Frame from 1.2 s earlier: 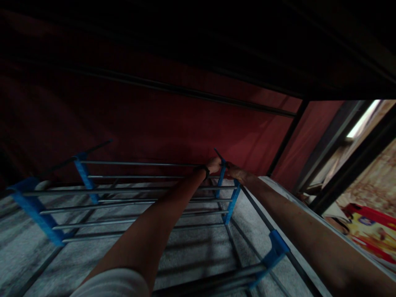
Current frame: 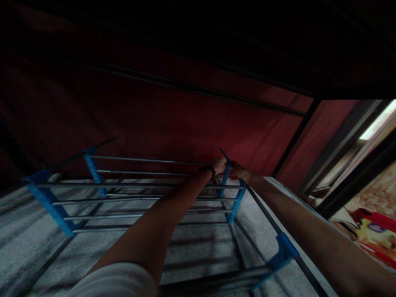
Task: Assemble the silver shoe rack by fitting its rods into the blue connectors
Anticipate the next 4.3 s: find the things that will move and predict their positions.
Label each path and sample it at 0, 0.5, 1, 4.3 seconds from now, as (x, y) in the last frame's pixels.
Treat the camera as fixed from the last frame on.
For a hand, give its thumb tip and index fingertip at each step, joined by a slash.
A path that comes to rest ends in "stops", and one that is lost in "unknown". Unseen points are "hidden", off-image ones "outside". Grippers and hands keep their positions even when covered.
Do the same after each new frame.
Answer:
right hand: (227, 175)/(225, 166) (225, 176)/(224, 166) (224, 175)/(224, 165) (233, 215)/(231, 214)

